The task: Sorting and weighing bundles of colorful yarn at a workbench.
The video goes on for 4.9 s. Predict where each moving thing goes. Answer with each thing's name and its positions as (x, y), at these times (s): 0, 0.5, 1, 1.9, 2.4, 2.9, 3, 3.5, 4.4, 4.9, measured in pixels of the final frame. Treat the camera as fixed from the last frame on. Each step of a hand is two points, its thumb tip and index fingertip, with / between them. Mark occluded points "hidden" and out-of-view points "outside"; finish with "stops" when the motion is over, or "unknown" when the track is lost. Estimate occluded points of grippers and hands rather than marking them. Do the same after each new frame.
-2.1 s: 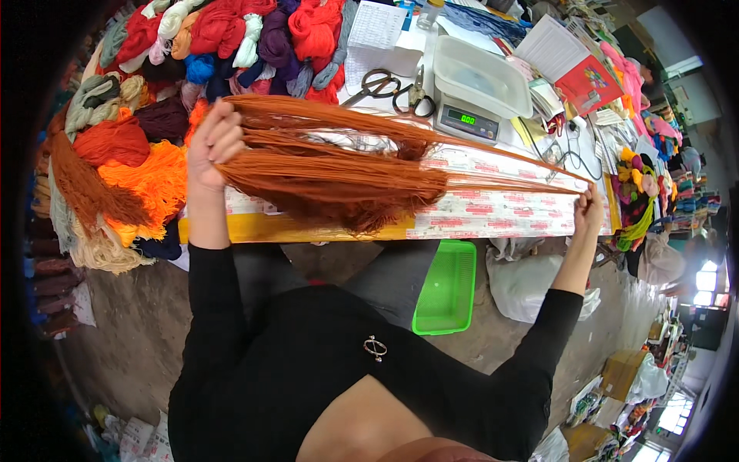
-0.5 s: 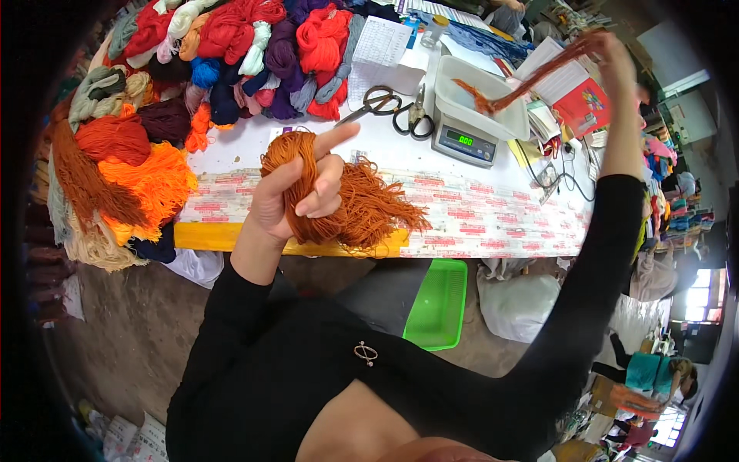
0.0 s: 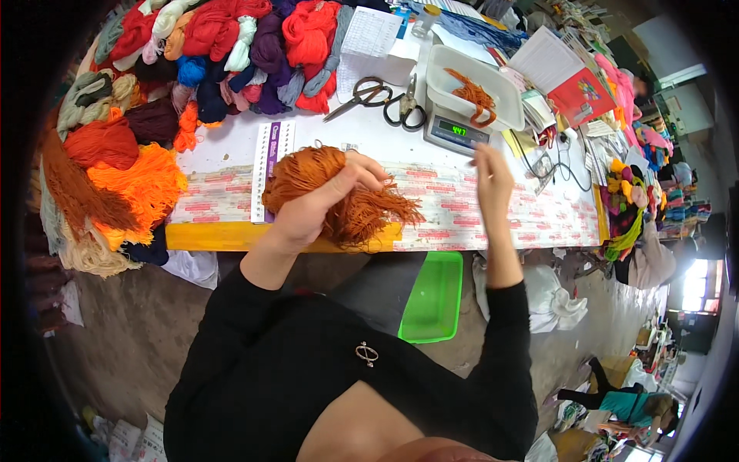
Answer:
large rust-orange yarn bundle: (329, 194) (325, 193) (326, 199) (330, 186) (327, 187) (327, 188) (329, 186) (335, 199) (336, 187) (338, 181)
small bunch of rust-orange yarn strands: (473, 97) (473, 97) (473, 97) (430, 145) (416, 146) (424, 162) (427, 180) (410, 150) hidden hidden
left hand: (353, 167)/(375, 190) (379, 180)/(406, 193) (340, 170)/(379, 183) (418, 173)/(406, 205) (406, 166)/(385, 203) (373, 155)/(390, 165) (357, 142)/(406, 130) (377, 165)/(424, 153) (390, 161)/(425, 164) (398, 154)/(429, 154)
right hand: (478, 157)/(477, 148) (390, 209)/(390, 211) (433, 168)/(418, 171) (432, 193)/(417, 200) (432, 190)/(415, 195) (475, 185)/(465, 188) (422, 245)/(421, 240) (457, 165)/(443, 166) (418, 199)/(421, 198) (420, 212)/(411, 218)

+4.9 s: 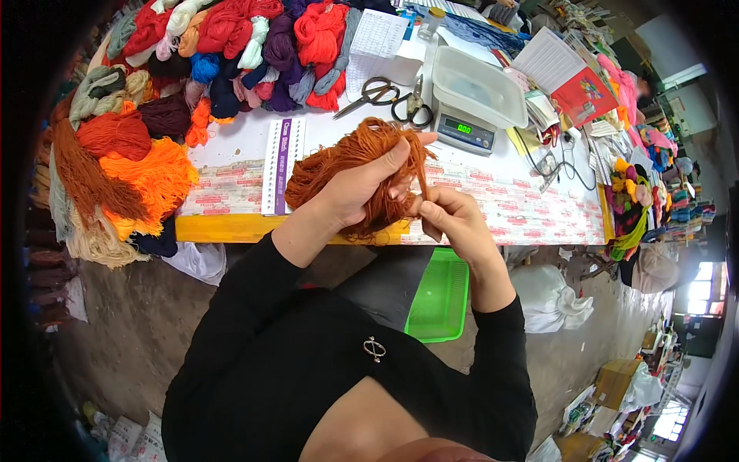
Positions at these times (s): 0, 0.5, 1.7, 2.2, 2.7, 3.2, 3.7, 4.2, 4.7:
large rust-orange yarn bundle: (349, 167) (356, 167) (318, 176) (358, 173) (372, 169) (378, 164) (382, 167) (366, 171) (350, 173)
small bunch of rust-orange yarn strands: hidden hidden (574, 249) (561, 184) (526, 98) (486, 100) stops
left hand: (406, 141)/(435, 144) (410, 150)/(423, 169) (220, 93)/(223, 97) (314, 93)/(315, 118) (327, 103)/(336, 124) (342, 111)/(348, 132) (341, 117)/(370, 122) (389, 149)/(409, 164) (398, 158)/(425, 172)
right hand: (427, 199)/(419, 205) (448, 186)/(444, 183) (639, 231)/(635, 236) unknown

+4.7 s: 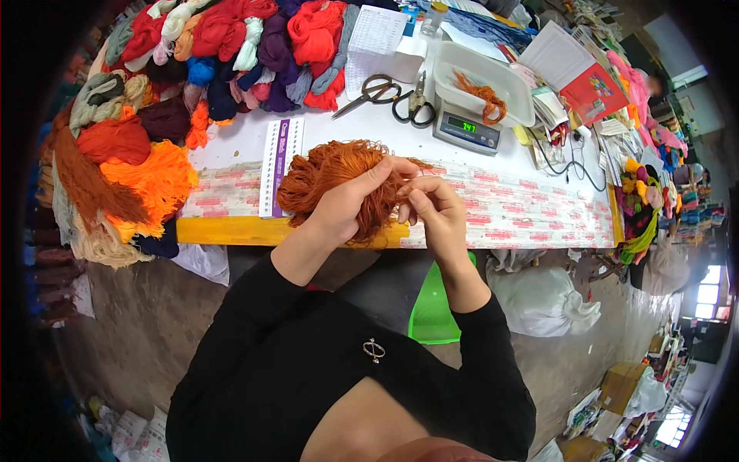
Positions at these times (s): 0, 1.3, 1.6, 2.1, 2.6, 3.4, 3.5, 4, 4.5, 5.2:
large rust-orange yarn bundle: (337, 179) (338, 183) (355, 194) (337, 193) (338, 194) (329, 187) (333, 183) (343, 183) (321, 171) (348, 179)
small bunch of rust-orange yarn strands: (484, 97) (484, 97) (484, 97) (456, 137) (386, 183) hidden hidden hidden hidden hidden
small bunch of rust-orange yarn strands: hidden hidden hidden hidden hidden hidden hidden (442, 201) (534, 197) (585, 148)
left hand: (387, 161)/(417, 176) (370, 148)/(396, 162) (321, 148)/(376, 159) (311, 132)/(363, 130) (356, 151)/(414, 152) (390, 162)/(427, 163) (384, 155)/(420, 155) (378, 177)/(391, 206) (212, 91)/(212, 98) (271, 99)/(287, 124)
right hand: (415, 191)/(409, 193) (414, 211)/(409, 207) (490, 136)/(494, 126) (416, 212)/(419, 213) (444, 165)/(437, 175) (409, 197)/(411, 190) (418, 193)/(421, 189) (491, 193)/(480, 205) (619, 230)/(614, 230) (676, 120)/(665, 121)

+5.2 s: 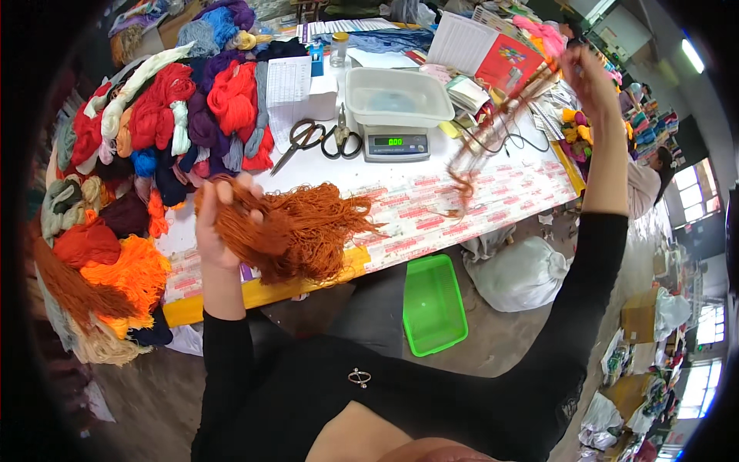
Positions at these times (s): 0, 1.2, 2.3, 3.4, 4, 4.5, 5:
large rust-orange yarn bundle: (291, 229) (284, 229) (289, 235) (294, 241) (280, 247) (283, 248) (287, 244)
small bunch of rust-orange yarn strands: (502, 121) (394, 110) stops
left hand: (207, 179)/(226, 197) (302, 206)/(327, 214) (303, 208)/(328, 212) (229, 221)/(239, 222) (232, 232)/(257, 226) (253, 224)/(269, 239) (255, 219)/(277, 235)
right hand: (583, 54)/(574, 61) (374, 198)/(368, 191) (359, 225)/(354, 240) outside (433, 129)/(433, 128) (435, 142)/(434, 136) (425, 146)/(425, 138)

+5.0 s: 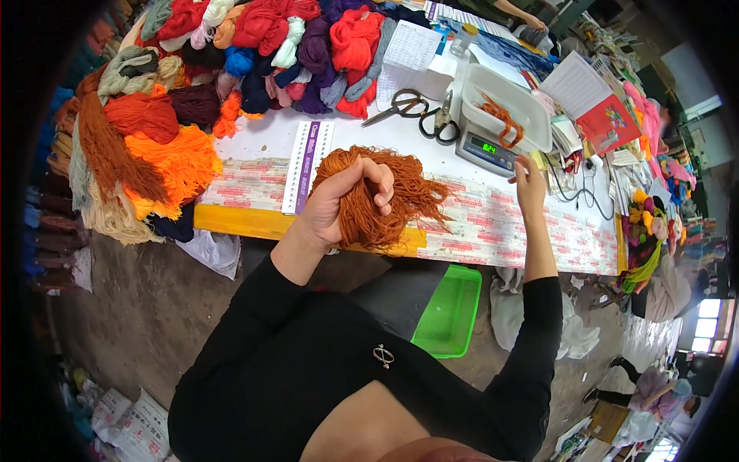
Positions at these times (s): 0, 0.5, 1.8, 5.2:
large rust-orange yarn bundle: (379, 196) (374, 200) (368, 192) (365, 181)
left hand: (357, 158)/(374, 183) (358, 150)/(385, 168) (428, 189)/(453, 184) (366, 155)/(375, 184)
right hand: (517, 165)/(519, 158) (470, 171)/(472, 172) (424, 217)/(427, 207) (649, 29)/(644, 20)

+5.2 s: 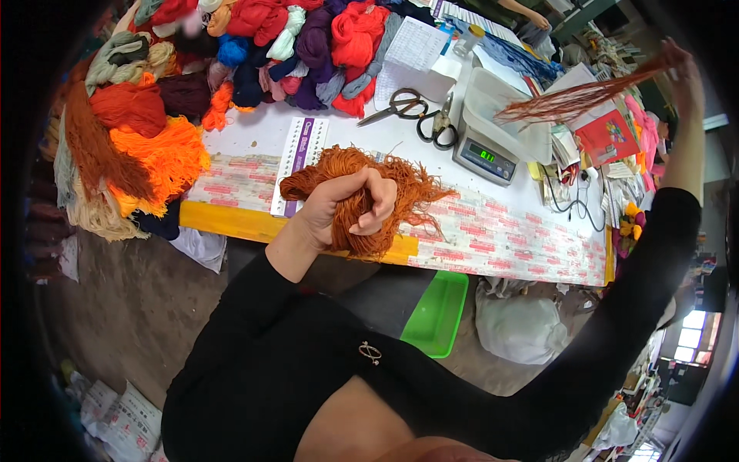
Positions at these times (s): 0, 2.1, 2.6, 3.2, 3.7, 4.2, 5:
large rust-orange yarn bundle: (364, 196) (366, 206) (362, 200) (373, 195) (371, 194) (373, 195) (329, 179)
small bunch of rust-orange yarn strands: (583, 97) (516, 140) (509, 134) (489, 182) (484, 181) (484, 183) (531, 233)
left hand: (366, 167)/(374, 201) (408, 193)/(437, 212) (421, 183)/(443, 204) (462, 198)/(461, 218) (454, 190)/(448, 215) (457, 195)/(453, 224) (232, 70)/(247, 53)
right hand: (666, 57)/(662, 46) (472, 209)/(462, 207) (494, 162)/(493, 161) (475, 218)/(454, 222) (476, 217)/(458, 220) (477, 219)/(461, 221) (632, 269)/(626, 262)

